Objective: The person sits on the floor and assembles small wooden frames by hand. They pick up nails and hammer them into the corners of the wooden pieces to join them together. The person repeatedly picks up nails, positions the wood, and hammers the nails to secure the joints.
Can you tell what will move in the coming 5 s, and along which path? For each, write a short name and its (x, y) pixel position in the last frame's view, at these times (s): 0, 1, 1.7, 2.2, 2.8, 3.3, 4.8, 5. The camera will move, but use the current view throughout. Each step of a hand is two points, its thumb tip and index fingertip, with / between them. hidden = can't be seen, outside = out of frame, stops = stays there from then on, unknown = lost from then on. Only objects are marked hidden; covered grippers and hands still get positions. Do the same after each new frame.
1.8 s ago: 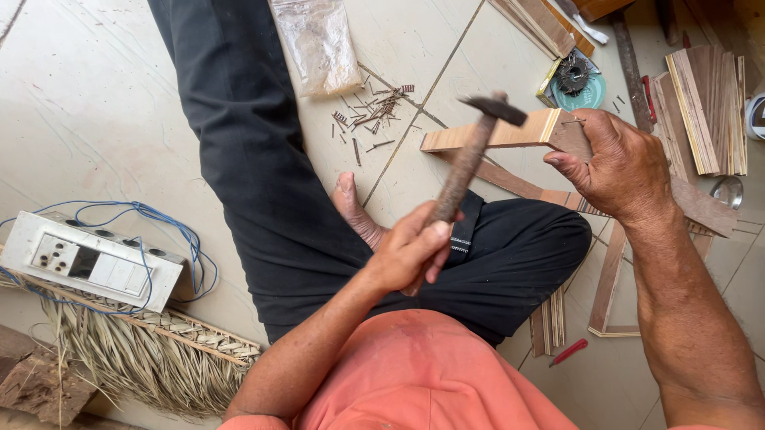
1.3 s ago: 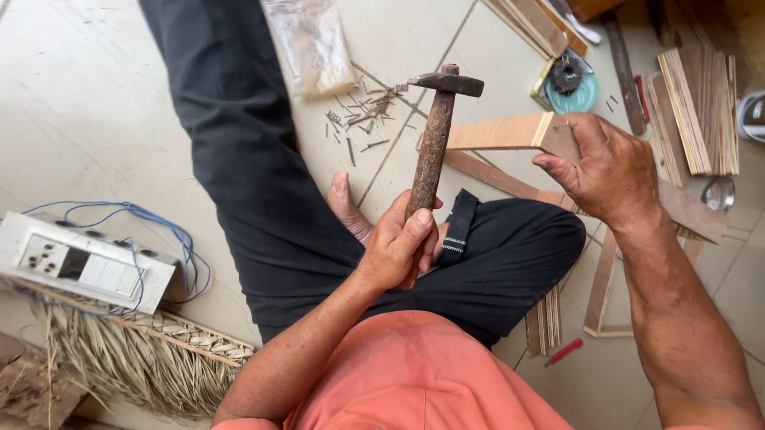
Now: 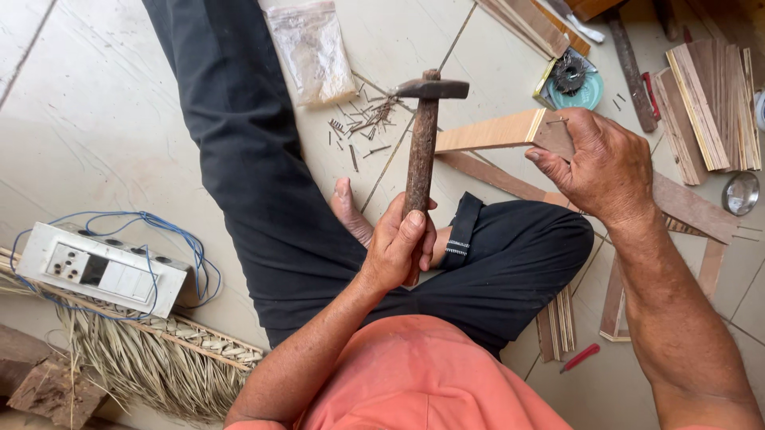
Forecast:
hammer with wooden handle: (422, 152) (436, 177) (432, 177) (450, 193) (432, 176) (410, 184) (376, 90) (455, 100)
large plywood frame: (550, 161) (603, 185) (588, 143) (568, 136) (575, 148) (564, 148) (532, 182) (542, 200)
left hand: (418, 212)/(434, 209) (433, 223)/(438, 218) (431, 205)/(429, 209) (446, 223)/(437, 224) (432, 213)/(429, 206) (413, 219)/(409, 213) (380, 173)/(361, 143) (448, 170)/(427, 137)
right hand: (522, 156)/(559, 124) (490, 137)/(523, 118) (647, 178)/(715, 134) (655, 148)/(684, 136) (684, 170)/(705, 165) (632, 176)/(672, 155) (536, 165)/(545, 157) (538, 183)/(546, 181)

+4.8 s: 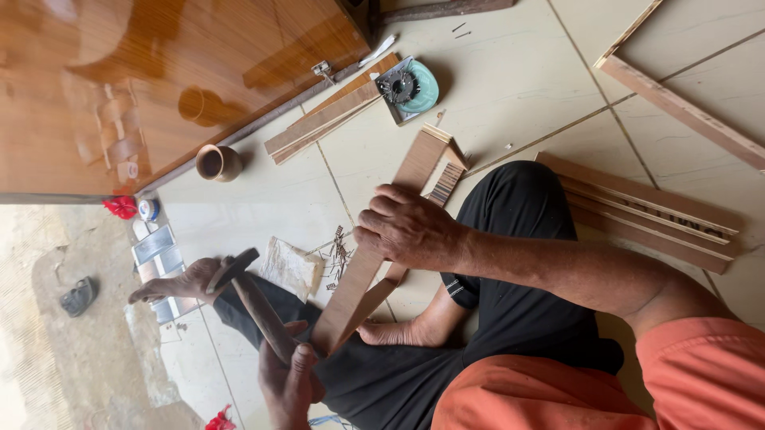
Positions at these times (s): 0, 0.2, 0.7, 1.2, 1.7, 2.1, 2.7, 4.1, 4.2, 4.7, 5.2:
hammer with wooden handle: (261, 313) (271, 291) (382, 214) (401, 202) (392, 206) (374, 229) (369, 258) (355, 253) (358, 253) (363, 245) (349, 261)
large plywood frame: (380, 245) (397, 247) (400, 256) (407, 255) (416, 260) (419, 259) (428, 242) (382, 248) (385, 249) (391, 243) (412, 223)
left hand: (306, 344)/(295, 330) (304, 327)/(291, 312) (374, 243)/(356, 220) (383, 237)/(364, 217) (383, 239)/(362, 216) (371, 265)/(354, 251) (390, 306)/(369, 290) (400, 273)/(364, 259) (403, 271)/(366, 261) (401, 270)/(365, 258) (397, 281)/(363, 263)
right hand: (369, 234)/(364, 228) (378, 247)/(379, 241) (383, 261)/(384, 250) (386, 258)/(387, 247) (402, 261)/(408, 253) (406, 260)/(407, 251) (472, 163)/(462, 126) (389, 291)/(351, 262) (391, 295)/(352, 265) (383, 296)/(348, 264) (376, 311)/(341, 277)

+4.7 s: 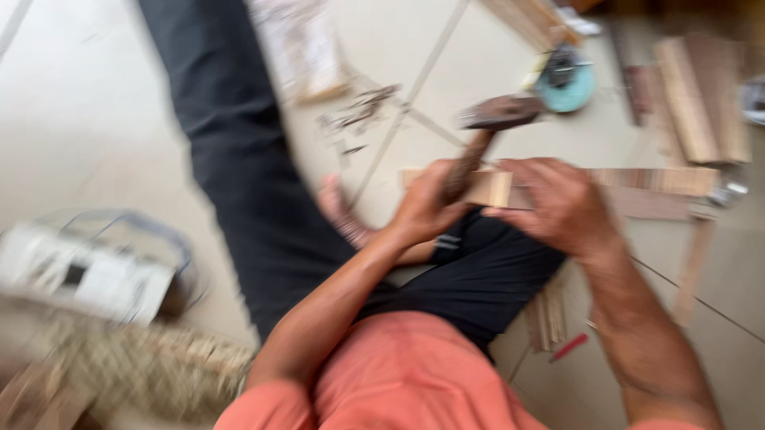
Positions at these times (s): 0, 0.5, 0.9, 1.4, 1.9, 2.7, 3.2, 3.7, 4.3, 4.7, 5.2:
hammer with wooden handle: (473, 153) (449, 150) (446, 150) (478, 143) (484, 143) (490, 102) (450, 96) (423, 196) (505, 260) (480, 247) (450, 206)
large plywood frame: (544, 191) (591, 202) (589, 202) (539, 194) (539, 196) (581, 200) (601, 202) (605, 203) (580, 200) (589, 205) (597, 204)
left hand: (469, 202)/(464, 164) (466, 208)/(462, 167) (466, 208)/(460, 168) (478, 206)/(476, 163) (479, 207)/(474, 165) (494, 175)/(489, 151) (471, 173)/(456, 144) (392, 263)/(382, 199) (488, 318)/(515, 221) (488, 310)/(516, 212) (406, 256)/(423, 201)
right hand: (487, 217)/(505, 166) (478, 222)/(494, 168) (478, 222)/(494, 171) (492, 213)/(510, 164) (496, 215)/(512, 169) (487, 217)/(502, 172) (478, 214)/(498, 172) (457, 217)/(478, 175) (439, 212)/(472, 173) (447, 219)/(467, 172) (450, 215)/(469, 173)

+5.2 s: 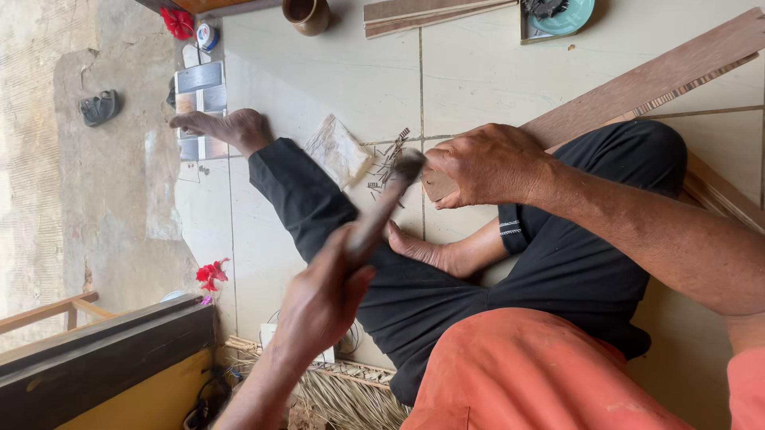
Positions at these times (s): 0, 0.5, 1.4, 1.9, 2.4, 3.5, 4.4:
hammer with wooden handle: (375, 219) (340, 226) (345, 222) (226, 255) (342, 233) (388, 225) (418, 125)
large plywood frame: (592, 110) (595, 108) (591, 109) (585, 112) (589, 108) (594, 105) (561, 118)
left hand: (356, 269)/(347, 228) (339, 283)/(322, 245) (341, 284)/(327, 246) (312, 299)/(305, 266) (357, 279)/(344, 248) (380, 273)/(363, 228) (456, 173)/(453, 143)
right hand: (441, 212)/(436, 170) (442, 212)/(439, 169) (440, 210)/(438, 169) (440, 212)/(436, 173) (441, 210)/(439, 169) (446, 209)/(451, 170) (470, 195)/(467, 153)

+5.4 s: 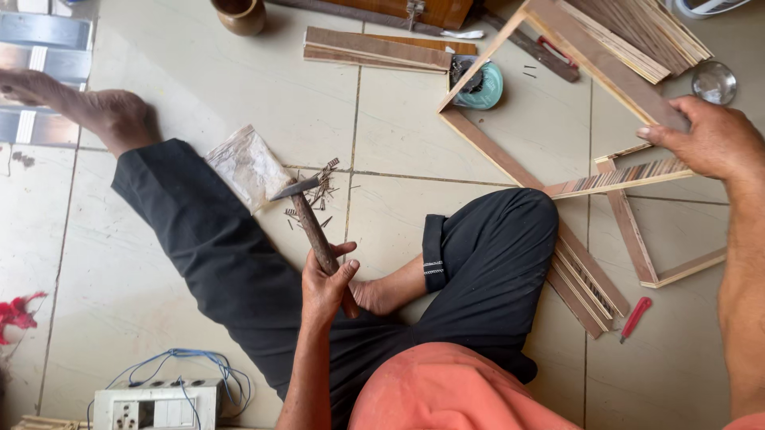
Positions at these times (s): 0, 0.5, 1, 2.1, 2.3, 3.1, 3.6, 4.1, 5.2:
hammer with wooden handle: (314, 233) (333, 243) (361, 234) (400, 128) (383, 117) (353, 147) (336, 164) (351, 170) (373, 156)
large plywood frame: (568, 102) (644, 144) (592, 79) (481, 78) (469, 81) (478, 130) (469, 136) (481, 195) (431, 201)
left hand: (357, 259)/(341, 250) (369, 279)/(359, 269) (391, 272)/(383, 256) (445, 166)/(426, 153) (428, 159)/(408, 150) (381, 202)/(367, 180) (380, 224)/(364, 188) (396, 225)/(369, 188) (409, 227)/(383, 186)
right hand: (636, 137)/(664, 115) (714, 171)/(741, 160) (621, 95)/(605, 85) (454, 123)/(461, 102) (438, 127)/(448, 104) (426, 203)/(456, 166) (403, 225)/(381, 180) (402, 234)/(389, 185) (418, 224)/(413, 183)

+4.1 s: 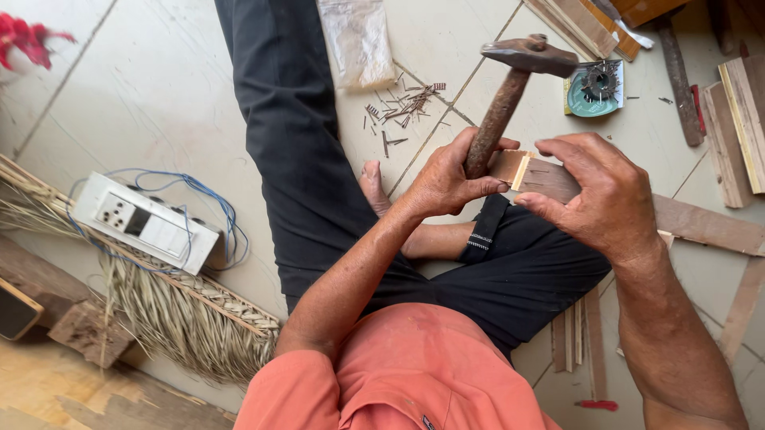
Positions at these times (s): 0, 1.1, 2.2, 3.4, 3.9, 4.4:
hammer with wooden handle: (501, 107) (533, 108) (541, 100) (528, 100) (525, 98) (473, 95)
large plywood frame: (633, 209) (565, 186) (570, 181) (623, 210) (626, 207) (639, 197)
left hand: (508, 189)/(503, 137) (518, 198)/(519, 144) (519, 195)/(522, 143) (518, 171)/(519, 141) (516, 167)/(514, 137) (495, 181)/(479, 128)
right hand: (517, 201)/(541, 147) (532, 200)/(558, 158) (537, 195)/(563, 158) (516, 199)/(534, 158) (511, 198)/(533, 159) (506, 181)/(526, 139)

